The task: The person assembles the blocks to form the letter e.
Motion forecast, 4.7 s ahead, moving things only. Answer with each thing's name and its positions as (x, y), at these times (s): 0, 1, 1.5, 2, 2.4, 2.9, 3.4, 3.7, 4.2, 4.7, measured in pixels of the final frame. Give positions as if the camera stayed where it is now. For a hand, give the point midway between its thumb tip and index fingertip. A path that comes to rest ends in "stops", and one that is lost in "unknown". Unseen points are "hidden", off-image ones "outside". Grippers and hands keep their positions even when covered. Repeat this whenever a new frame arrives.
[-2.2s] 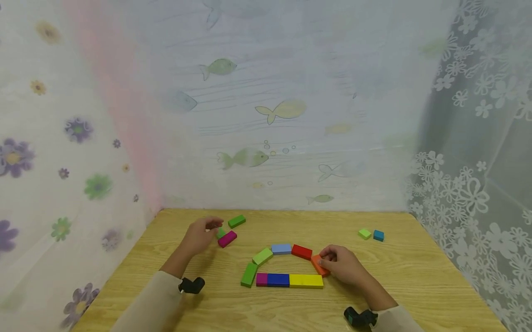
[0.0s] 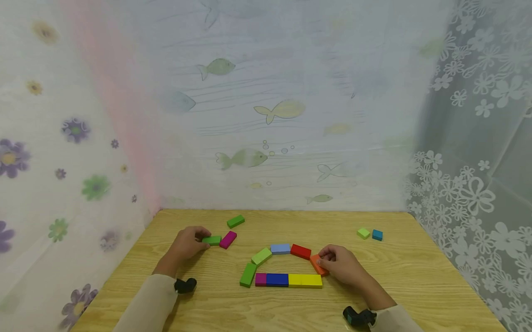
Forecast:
green rectangular block: (212, 241) (216, 253) (227, 276) (235, 295) (238, 296) (239, 299) (243, 301) (245, 301) stops
left hand: (207, 241) (213, 257) (224, 283) (229, 301) (234, 301) (235, 294) (237, 294) stops

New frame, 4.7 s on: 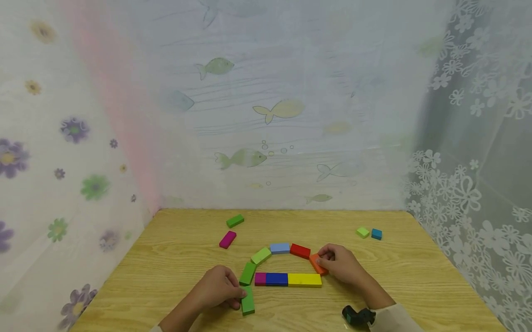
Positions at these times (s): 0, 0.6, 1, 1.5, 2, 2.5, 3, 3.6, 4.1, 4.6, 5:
left hand: (239, 291) (240, 287) (241, 286) (241, 286) (241, 286) (240, 286) (239, 285) (240, 284) (240, 270) (234, 241) (232, 229)

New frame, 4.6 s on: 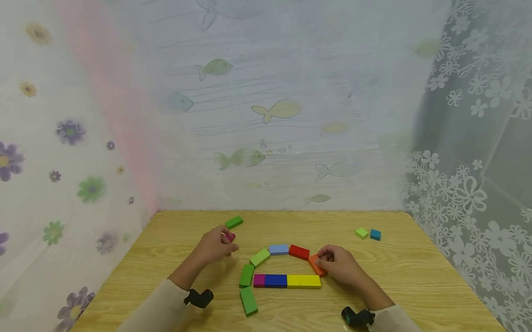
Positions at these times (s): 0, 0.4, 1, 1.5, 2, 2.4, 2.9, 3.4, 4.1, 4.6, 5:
green rectangular block: (234, 222) (234, 222) (234, 222) (234, 221) (235, 222) (237, 223) (250, 220) (260, 229) (273, 260) (277, 287) (278, 308)
left hand: (232, 242) (231, 230) (227, 219) (227, 224) (227, 225) (229, 222) (241, 221) (251, 231) (262, 258) (264, 282) (265, 303)

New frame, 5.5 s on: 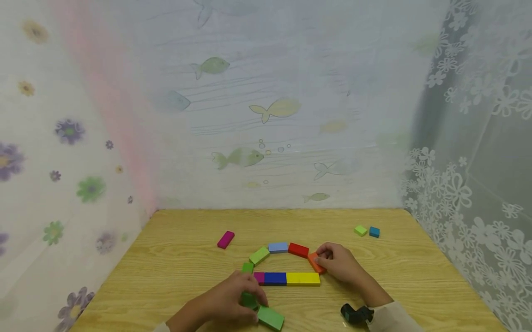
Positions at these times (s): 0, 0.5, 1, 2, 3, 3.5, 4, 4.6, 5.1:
left hand: (259, 311) (257, 313) (257, 314) (258, 313) (259, 314) (259, 313) (258, 303) (245, 254) (233, 233)

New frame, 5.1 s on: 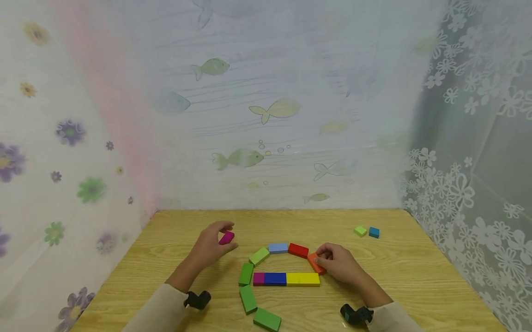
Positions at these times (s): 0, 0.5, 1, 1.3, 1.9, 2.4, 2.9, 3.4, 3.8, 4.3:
magenta rectangular block: (227, 239) (226, 236) (225, 238) (225, 238) (225, 239) (227, 239) (227, 234) (238, 239) (247, 246) (261, 263)
left hand: (233, 234) (226, 233) (226, 239) (225, 239) (225, 240) (225, 240) (227, 235) (238, 240) (247, 248) (262, 265)

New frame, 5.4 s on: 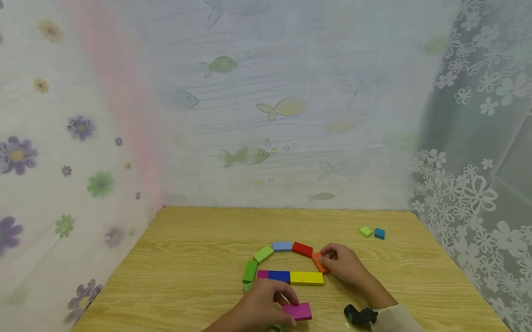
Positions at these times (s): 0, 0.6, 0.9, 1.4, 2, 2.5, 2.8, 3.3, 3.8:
magenta rectangular block: (297, 312) (300, 326) stops
left hand: (293, 315) (297, 326) stops

